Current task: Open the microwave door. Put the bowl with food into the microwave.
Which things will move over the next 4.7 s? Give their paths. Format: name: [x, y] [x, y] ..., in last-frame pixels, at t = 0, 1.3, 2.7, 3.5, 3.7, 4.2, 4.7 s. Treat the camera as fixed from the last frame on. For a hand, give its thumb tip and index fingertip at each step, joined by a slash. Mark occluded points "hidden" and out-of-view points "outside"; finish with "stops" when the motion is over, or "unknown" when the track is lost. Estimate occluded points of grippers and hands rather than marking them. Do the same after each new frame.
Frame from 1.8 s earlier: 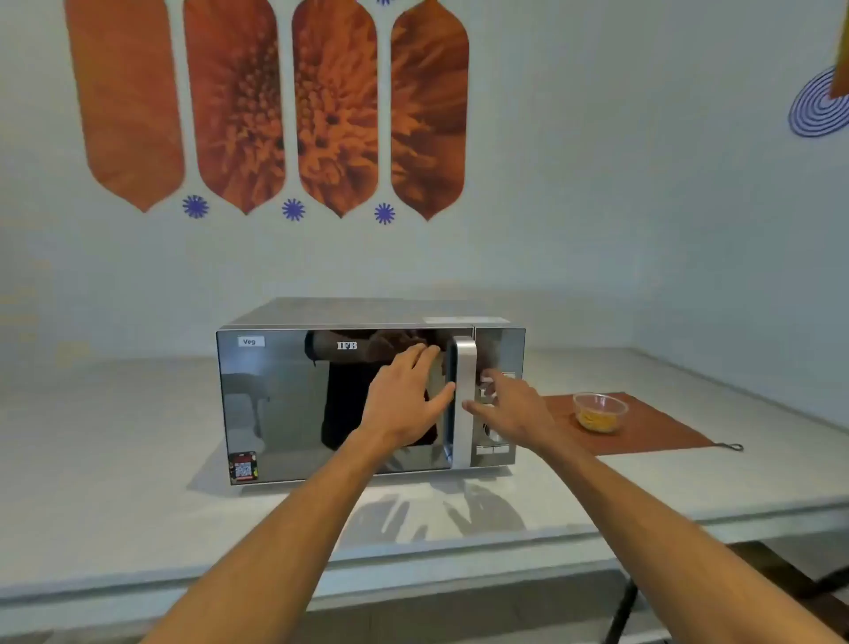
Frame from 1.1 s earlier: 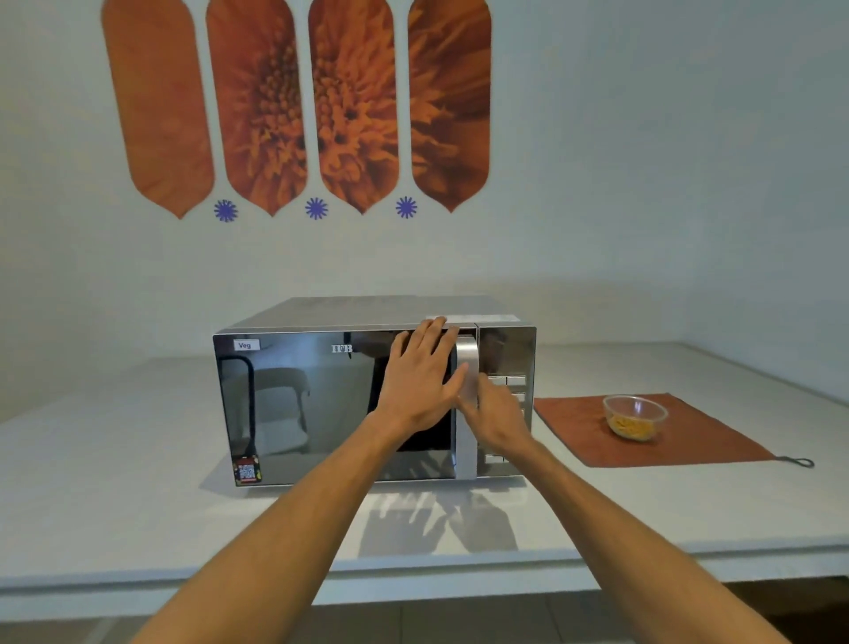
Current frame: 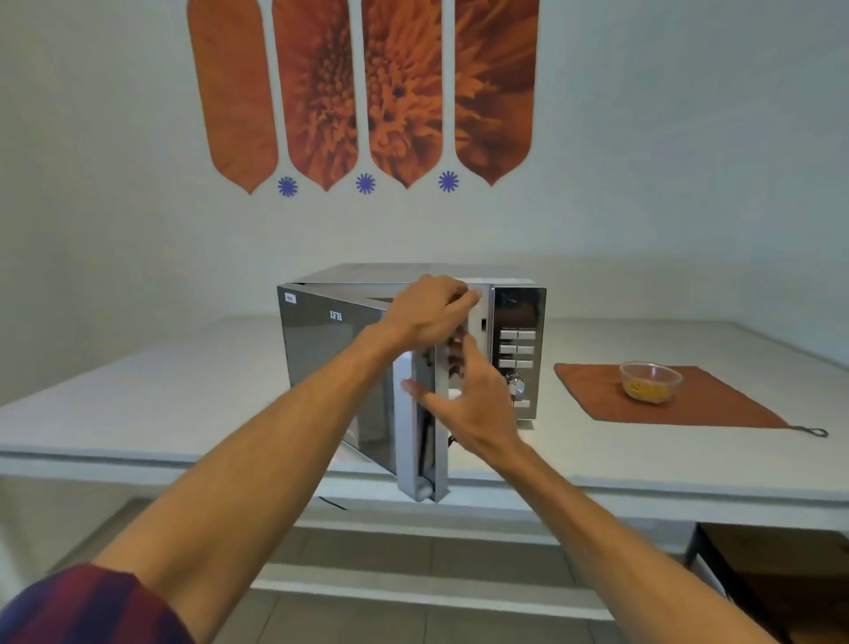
mirrored microwave door: [348, 382] [223, 420] stops
glass bowl with yellow food: [650, 382] [650, 382] [650, 382] [650, 378] [641, 379] [526, 398] [413, 368]
left hand: [478, 286]/[456, 317] [401, 354]/[386, 362] [641, 365]/[632, 370] [632, 371]/[631, 371] [620, 372]/[624, 371] [496, 390]/[499, 381] [387, 365]/[395, 362]
right hand: [404, 380]/[447, 326] [340, 462]/[365, 404] [656, 375]/[675, 366] [646, 388]/[666, 362] [634, 390]/[659, 358] [516, 419]/[545, 373] [397, 385]/[435, 349]

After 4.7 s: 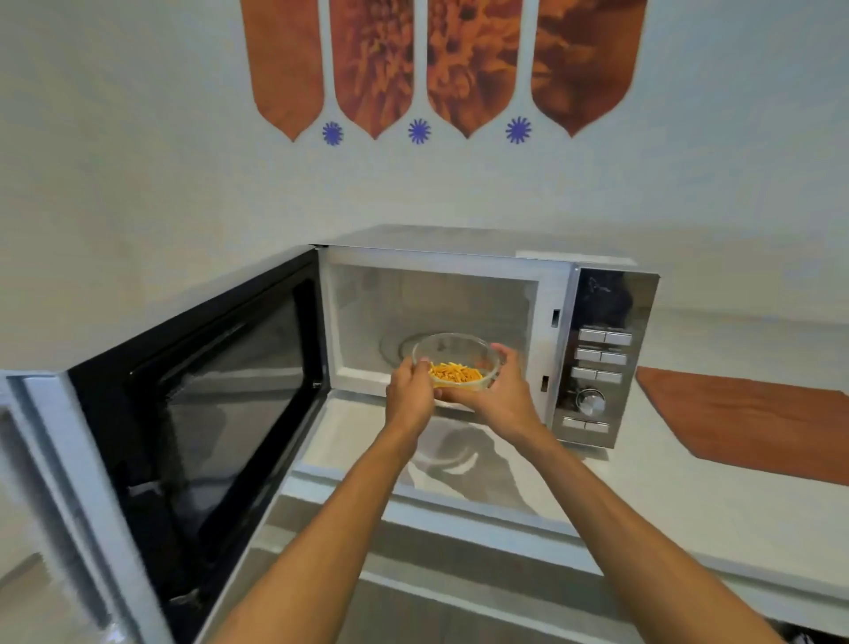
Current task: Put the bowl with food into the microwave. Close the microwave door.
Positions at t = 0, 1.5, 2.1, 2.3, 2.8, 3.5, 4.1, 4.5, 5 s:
mirrored microwave door: [219, 418] [219, 418] [219, 418] [219, 418] [219, 418] [219, 418] [276, 410] [377, 389] [409, 360]
glass bowl with yellow food: [455, 367] [438, 333] [442, 336] [442, 336] [442, 336] [442, 336] [442, 336] hidden hidden
left hand: [422, 360]/[432, 356] [415, 330]/[423, 333] [417, 312]/[412, 320] [414, 313]/[409, 315] [425, 348]/[422, 334] [322, 279]/[302, 257] [251, 292]/[231, 296] [403, 312]/[423, 287] [462, 321]/[486, 261]
right hand: [432, 393]/[486, 343] [422, 332]/[460, 312] [422, 332]/[472, 298] [427, 340]/[460, 305] [433, 380]/[467, 339] [426, 358]/[457, 294] [423, 333]/[449, 274] [443, 308]/[443, 281] [533, 340]/[526, 285]

